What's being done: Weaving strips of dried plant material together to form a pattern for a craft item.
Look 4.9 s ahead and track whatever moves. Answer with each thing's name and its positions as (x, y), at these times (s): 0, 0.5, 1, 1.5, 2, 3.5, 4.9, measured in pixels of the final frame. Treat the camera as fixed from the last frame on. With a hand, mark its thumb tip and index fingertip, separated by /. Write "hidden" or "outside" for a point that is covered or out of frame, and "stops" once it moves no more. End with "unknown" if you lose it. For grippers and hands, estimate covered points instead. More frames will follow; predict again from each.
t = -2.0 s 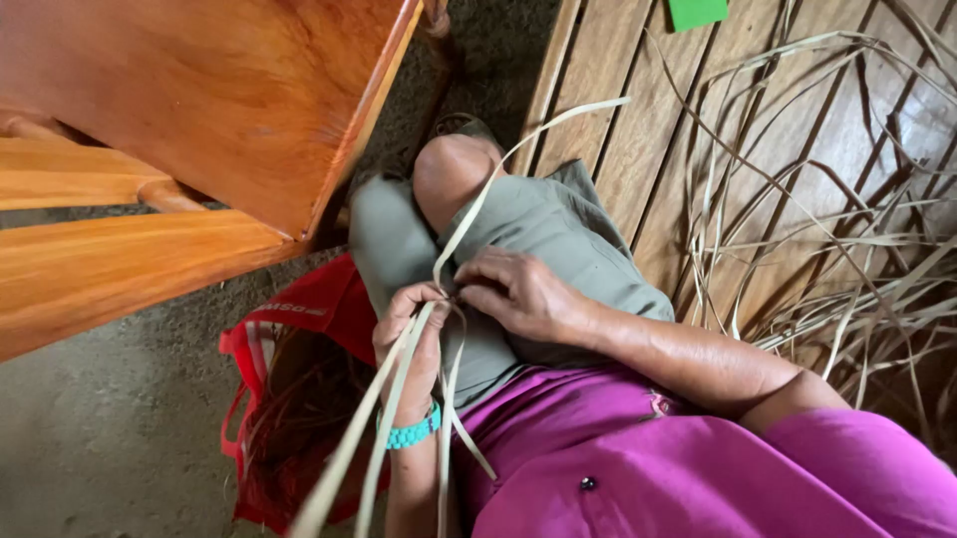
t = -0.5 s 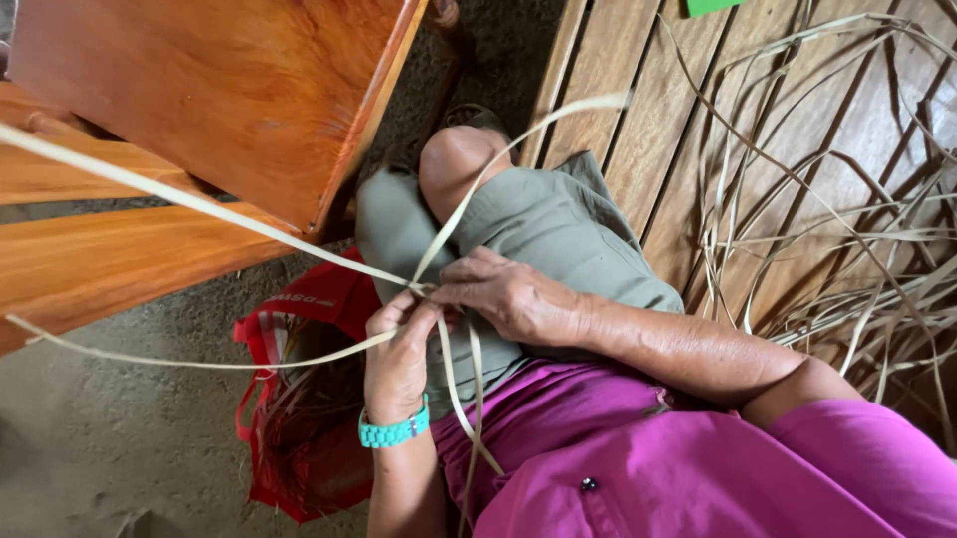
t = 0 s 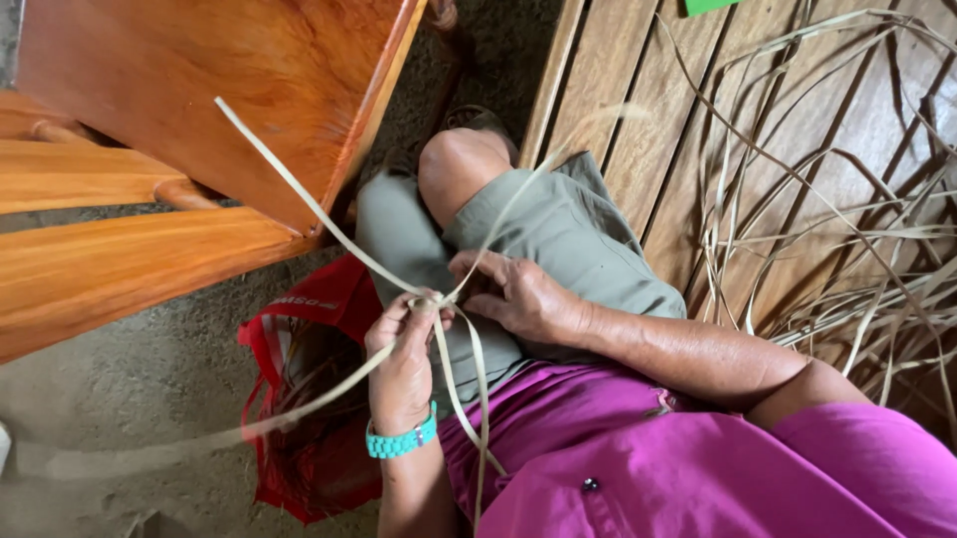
small braid of dried plant strips: (432, 302) (433, 302) (440, 297) (425, 314) (433, 316) (446, 289) (434, 279)
left hand: (432, 298)/(437, 294) (431, 302)/(440, 305) (428, 300)/(439, 302) (428, 301)/(434, 305) (430, 284)/(440, 299) (440, 289)/(444, 287) (421, 275)/(427, 268)
right hand: (466, 305)/(452, 274) (428, 288)/(441, 297) (428, 287)/(434, 298) (440, 335)/(426, 328) (449, 329)/(439, 331) (438, 282)/(443, 284) (432, 265)/(432, 272)

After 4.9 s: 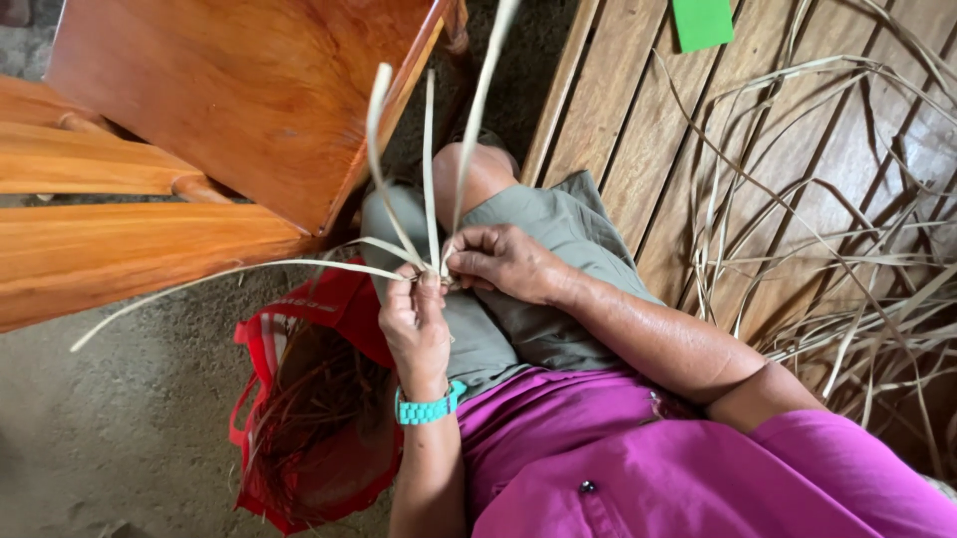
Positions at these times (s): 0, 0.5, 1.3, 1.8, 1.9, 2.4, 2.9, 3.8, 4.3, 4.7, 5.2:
small braid of dried plant strips: (440, 278) (445, 276) (438, 281) (442, 278) (444, 278) (451, 283) (453, 281) (451, 285) (452, 280) (454, 283) (464, 290)
left hand: (427, 273)/(433, 268) (429, 275)/(430, 260) (423, 278)/(439, 289) (448, 281)/(437, 274) (448, 282)/(438, 276) (448, 281)/(433, 273) (452, 286)/(446, 275) (451, 284)/(427, 266) (447, 285)/(443, 279) (455, 285)/(453, 278) (448, 279)/(448, 278)
right hand: (439, 264)/(438, 270) (451, 272)/(449, 278) (448, 283)/(445, 278) (448, 287)/(433, 270) (449, 286)/(439, 274) (452, 279)/(449, 281) (454, 280)/(452, 283) (453, 292)/(458, 282) stops

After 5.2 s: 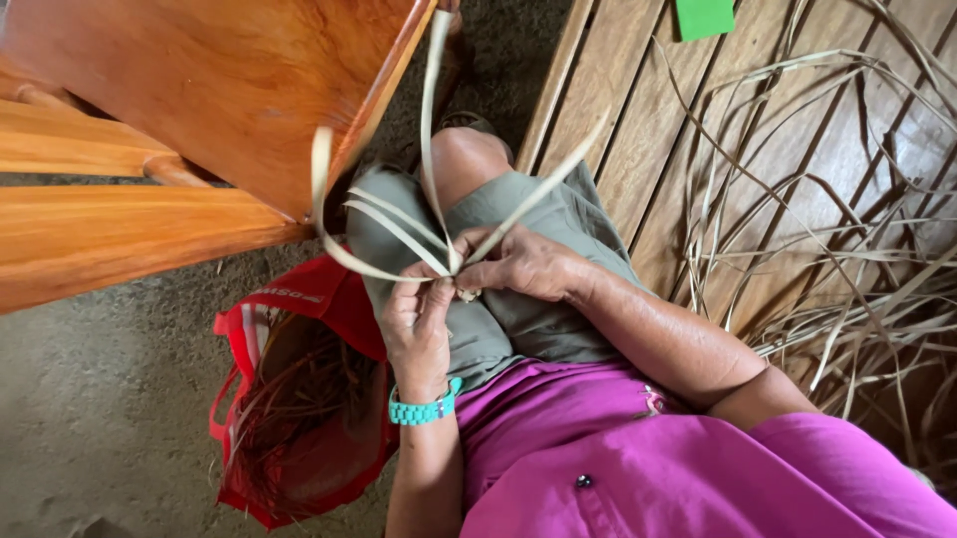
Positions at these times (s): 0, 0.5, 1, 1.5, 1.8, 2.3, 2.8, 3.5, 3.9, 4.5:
left hand: (442, 272)/(441, 270) (448, 275)/(445, 270) (445, 287)/(445, 268) (445, 273)/(445, 271) (455, 292)/(446, 265) (449, 282)/(453, 282) (442, 288)/(449, 285) (402, 269)/(394, 259) (405, 278)/(415, 284) (465, 279)/(461, 275)
right hand: (448, 286)/(446, 279) (457, 242)/(460, 243) (452, 267)/(458, 267) (452, 269)/(457, 272) (451, 274)/(454, 273) (454, 271)/(458, 272) (454, 278)/(465, 285) (461, 288)/(476, 295) (460, 266)/(468, 276) (456, 271)/(459, 275)

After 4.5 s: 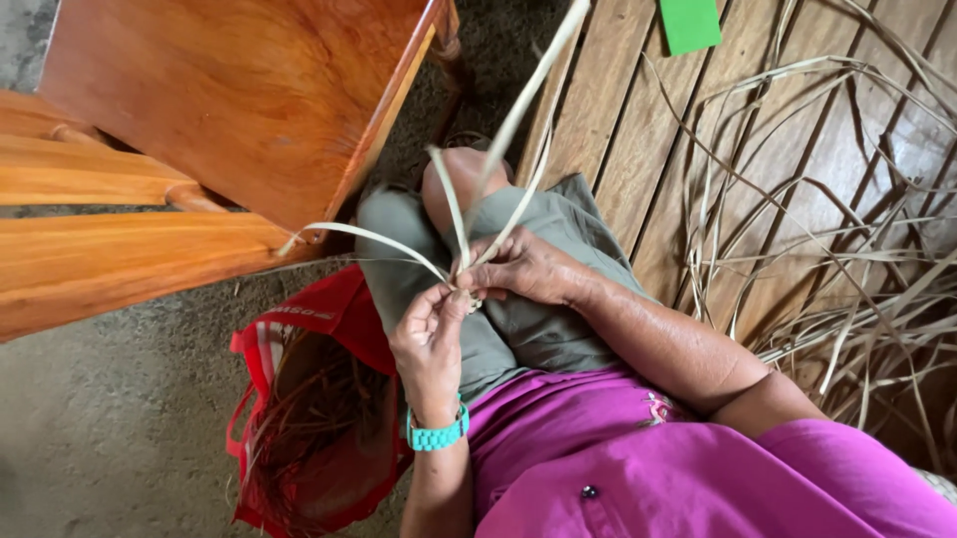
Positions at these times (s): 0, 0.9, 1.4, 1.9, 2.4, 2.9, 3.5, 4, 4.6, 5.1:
left hand: (464, 291)/(461, 288) (440, 293)/(440, 286) (437, 294)/(440, 287) (436, 291)/(443, 286) (449, 297)/(443, 281) (444, 300)/(437, 283) (448, 299)/(453, 292) (448, 295)/(449, 293) (449, 296)/(448, 294) (455, 294)/(458, 290)
right hand: (455, 283)/(458, 287) (461, 282)/(465, 285) (461, 285)/(463, 291) (461, 273)/(464, 285) (456, 292)/(447, 289) (460, 275)/(462, 271) (460, 256)/(462, 261) (458, 274)/(455, 276) (444, 279)/(457, 287) (439, 281)/(447, 291)

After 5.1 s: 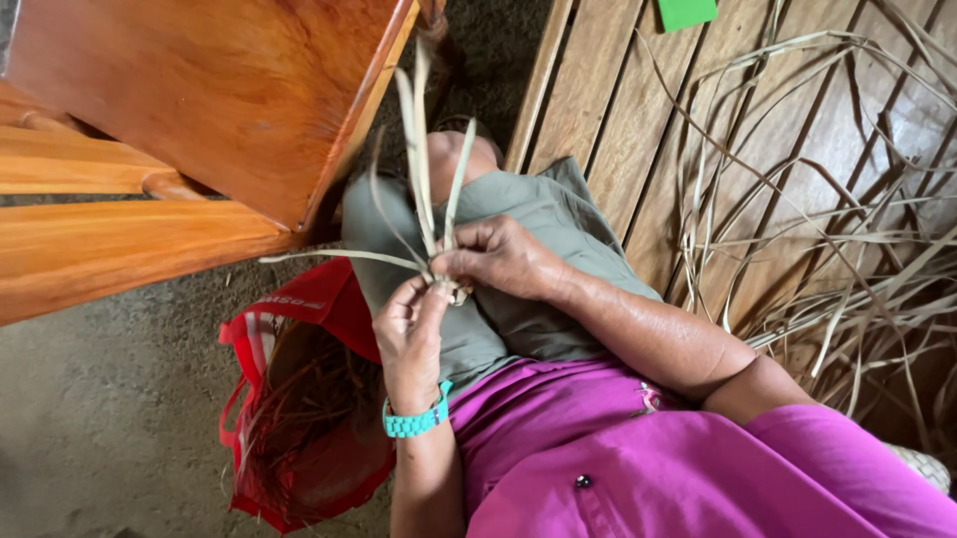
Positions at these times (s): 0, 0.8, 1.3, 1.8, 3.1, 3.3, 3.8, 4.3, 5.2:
small braid of dried plant strips: (446, 284) (441, 285) (443, 286) (440, 287) (450, 281) (449, 283) (449, 281) (440, 281) (425, 277)
left hand: (444, 281)/(447, 277) (434, 285)/(442, 285) (439, 288)/(437, 273) (424, 278)/(431, 276) (449, 281)/(441, 268) (436, 279)/(440, 273) (456, 278)/(454, 276) (424, 276)/(432, 277) (410, 273)/(405, 267)
right hand: (427, 268)/(436, 278) (445, 288)/(447, 290) (441, 287)/(442, 278) (440, 293)/(443, 288) (439, 273)/(450, 281) (438, 272)/(449, 282) (441, 264)/(444, 269) (436, 265)/(436, 269) (428, 275)/(426, 280)

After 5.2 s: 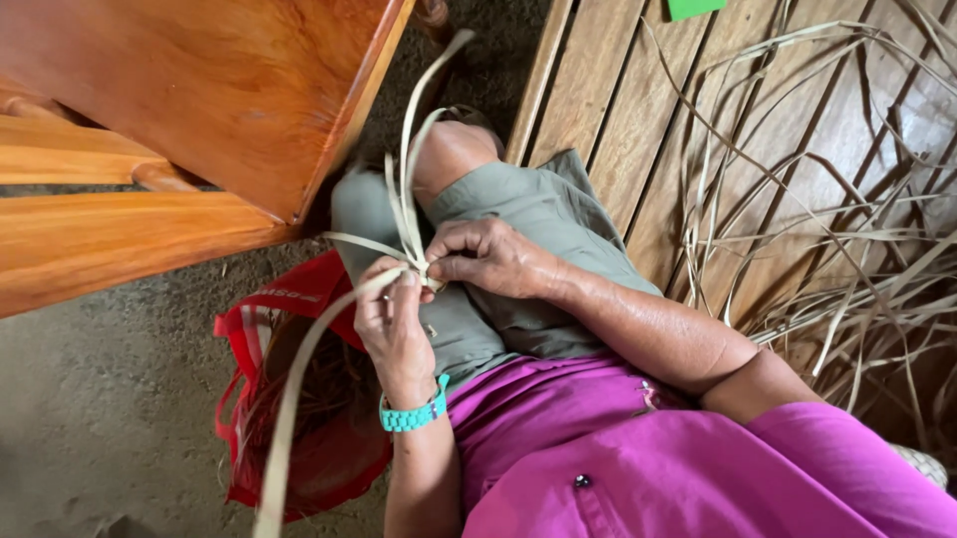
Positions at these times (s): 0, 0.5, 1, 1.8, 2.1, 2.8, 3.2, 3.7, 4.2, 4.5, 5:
left hand: (408, 271)/(403, 265) (426, 283)/(416, 274) (430, 272)/(422, 271) (428, 270)/(420, 272) (426, 265)/(418, 268) (429, 263)/(428, 260) (419, 251)/(434, 248) (436, 262)/(425, 247) (418, 264)/(418, 256) (427, 272)/(430, 272) (402, 281)/(408, 271)
right hand: (427, 273)/(425, 278) (431, 271)/(430, 276) (424, 267)/(424, 271) (431, 276)/(416, 257) (413, 275)/(414, 271) (425, 265)/(423, 272) (417, 264)/(402, 265) (405, 274)/(403, 275) (418, 264)/(420, 260) (403, 236)/(409, 233) (438, 187)/(433, 212)

